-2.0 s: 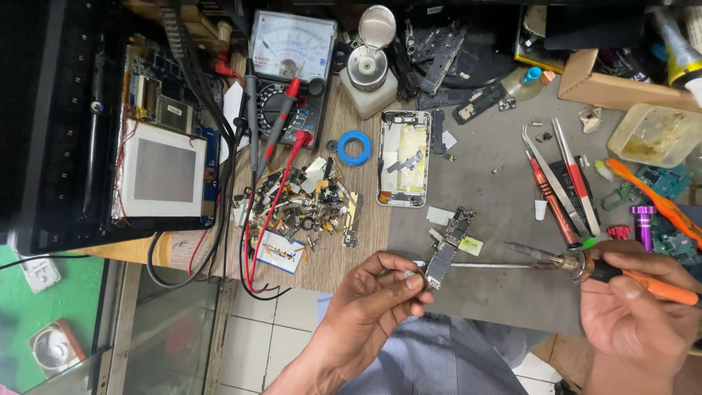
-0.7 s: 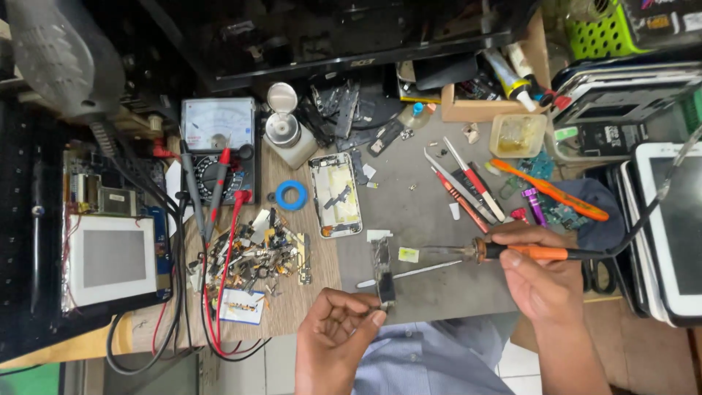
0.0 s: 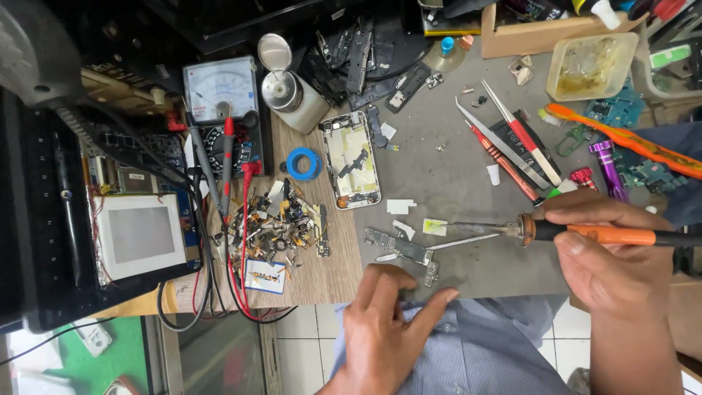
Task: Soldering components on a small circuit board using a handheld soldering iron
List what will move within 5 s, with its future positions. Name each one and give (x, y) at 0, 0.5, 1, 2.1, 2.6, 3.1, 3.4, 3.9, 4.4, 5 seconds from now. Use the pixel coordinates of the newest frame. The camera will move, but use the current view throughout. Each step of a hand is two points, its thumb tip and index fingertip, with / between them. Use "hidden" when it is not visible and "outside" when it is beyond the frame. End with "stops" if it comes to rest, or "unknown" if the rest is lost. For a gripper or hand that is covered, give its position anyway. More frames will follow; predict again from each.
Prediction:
small narrow circuit board: (403, 249) (402, 250) (396, 251) (388, 270) (394, 273) (393, 276) (394, 279) (388, 284) (389, 273) (392, 274)
orange-handled soldering iron: (545, 230) (551, 226) (685, 79) (650, 189) (546, 248) (539, 235) (548, 249) (544, 253) (542, 246) (528, 249)
left hand: (451, 294)/(415, 294) (450, 285)/(386, 245) (436, 281)/(387, 241) (391, 275)/(382, 266) (404, 281)/(392, 257) (406, 281)/(396, 271) (405, 282)/(394, 274) (407, 288)/(392, 280) (406, 276)/(391, 264) (407, 278)/(393, 266)
right hand: (565, 241)/(560, 216) (562, 229)/(557, 207) outside (689, 182)/(664, 173) (573, 248)/(550, 230) (590, 237)/(553, 222) (574, 237)/(551, 228) (563, 240)/(552, 238) (562, 232)/(557, 236) (547, 237)/(537, 234)

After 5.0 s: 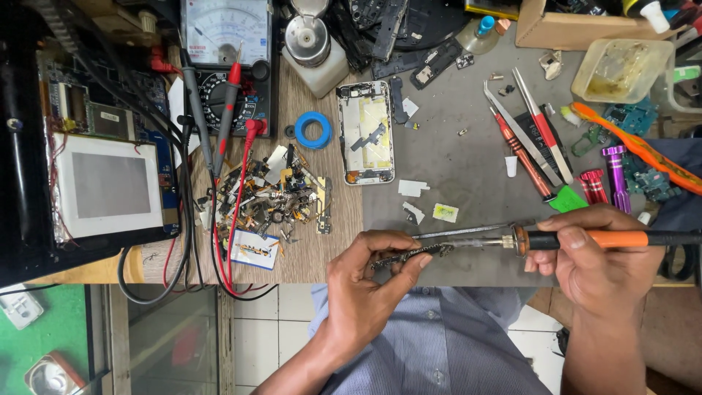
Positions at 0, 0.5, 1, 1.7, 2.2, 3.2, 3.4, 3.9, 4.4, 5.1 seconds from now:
orange-handled soldering iron: (542, 240) (544, 243) (544, 244) (547, 244) (547, 245) (550, 252) (550, 254) (550, 250) stops
right hand: (564, 229)/(551, 226) (565, 237)/(554, 228) (563, 231)/(554, 227) (569, 233)/(557, 228) (567, 235)/(557, 228) (571, 238)/(564, 240) (574, 237)/(564, 240) (574, 226)/(572, 249) (568, 211)/(563, 233) (568, 236)/(561, 234)

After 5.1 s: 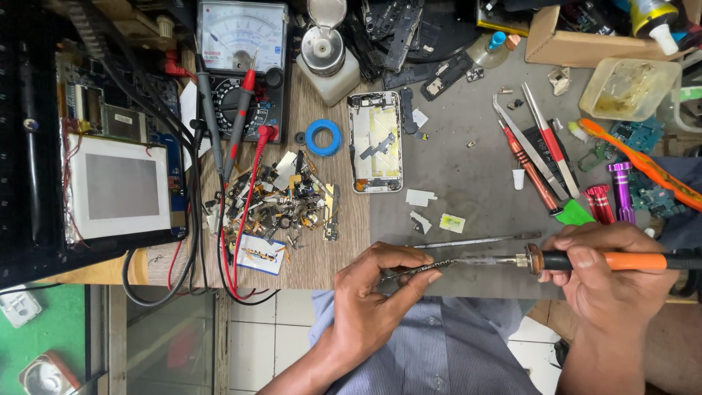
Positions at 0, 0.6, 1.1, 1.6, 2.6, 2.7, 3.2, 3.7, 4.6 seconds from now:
orange-handled soldering iron: (556, 260) (559, 262) (557, 264) (556, 261) (553, 260) (554, 260) (563, 262) outside outside
right hand: (576, 249)/(569, 247) (580, 248)/(569, 247) (582, 254)/(568, 254) (580, 251)/(569, 248) (577, 246)/(568, 250) (578, 245)/(570, 250) (585, 249)/(575, 250) outside outside

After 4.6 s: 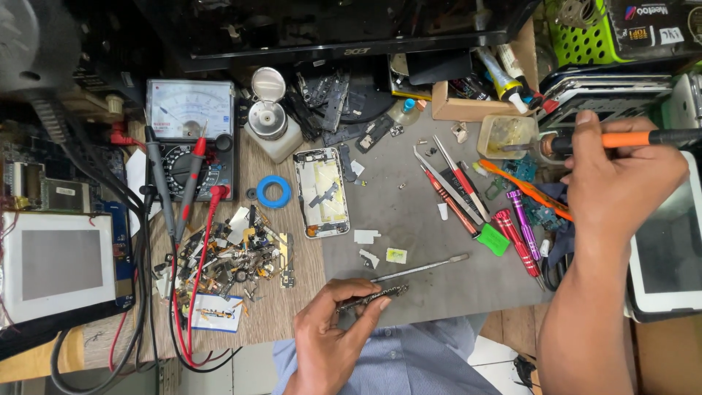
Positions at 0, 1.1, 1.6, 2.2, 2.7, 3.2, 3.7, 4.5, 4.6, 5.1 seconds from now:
orange-handled soldering iron: (564, 144) (550, 256) (484, 268) stops
right hand: (585, 111)/(576, 150) (580, 229)/(565, 241) (509, 239)/(502, 261) (506, 247)/(501, 262) (508, 252)/(502, 266) (507, 251)/(501, 268) (503, 252)/(496, 266) stops

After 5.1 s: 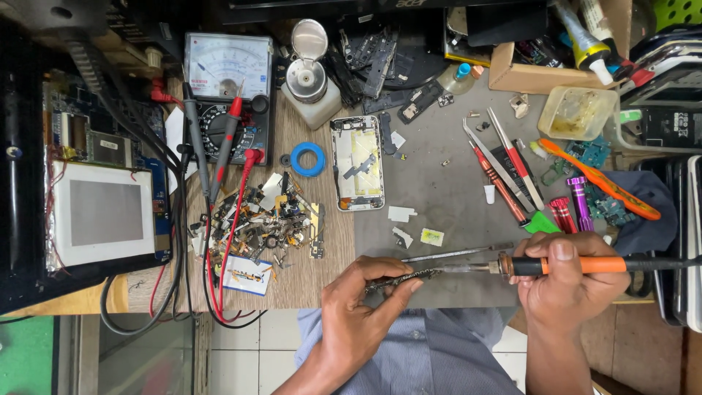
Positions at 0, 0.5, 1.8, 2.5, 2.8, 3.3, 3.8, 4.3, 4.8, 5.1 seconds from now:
orange-handled soldering iron: (526, 266) (527, 269) (528, 271) (528, 271) (526, 270) (525, 269) (525, 273) (525, 271) (525, 271) (551, 265)
left hand: (416, 285)/(404, 273) (417, 287)/(404, 275) (418, 286)/(406, 277) (417, 282)/(403, 271) (417, 282)/(403, 272) (417, 283)/(402, 271) (417, 284)/(402, 271) (415, 280)/(403, 269) (415, 280)/(402, 268) (407, 273)/(391, 265)
right hand: (559, 242)/(548, 256) (563, 246)/(549, 258) (563, 248)/(550, 260) (566, 248)/(551, 262) (566, 249)/(548, 260) (561, 248)/(550, 259) (558, 252)/(546, 263) (562, 251)/(548, 263) (562, 251)/(548, 263) (599, 248)/(577, 259)

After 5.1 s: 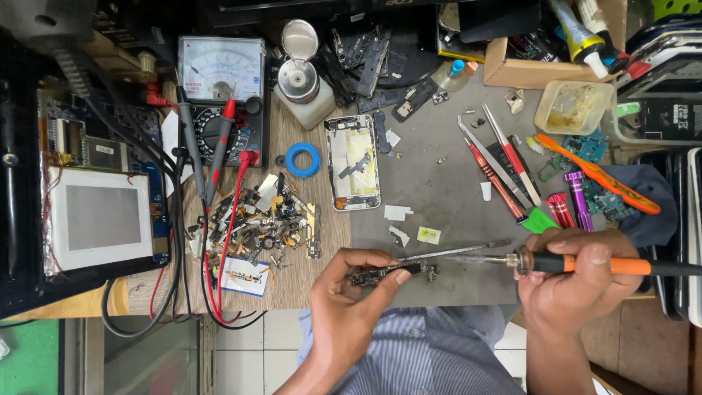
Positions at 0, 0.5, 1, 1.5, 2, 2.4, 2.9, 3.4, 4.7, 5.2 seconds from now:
small narrow circuit board: (393, 272) (382, 270) (383, 270) (393, 275) (393, 278) (394, 278) (397, 283) stops
left hand: (403, 273)/(386, 264) (394, 269)/(375, 255) (395, 269)/(375, 258) (404, 284)/(398, 272) (409, 287)/(397, 267) (409, 288)/(399, 270) (411, 293)/(403, 284) (410, 294)/(399, 281) (408, 293)/(398, 284) (410, 298)/(402, 292)
right hand: (596, 245)/(575, 255) (609, 237)/(578, 248) (602, 238)/(577, 248) (600, 237)/(575, 249) (597, 237)/(568, 246) (594, 236)/(568, 245) stops

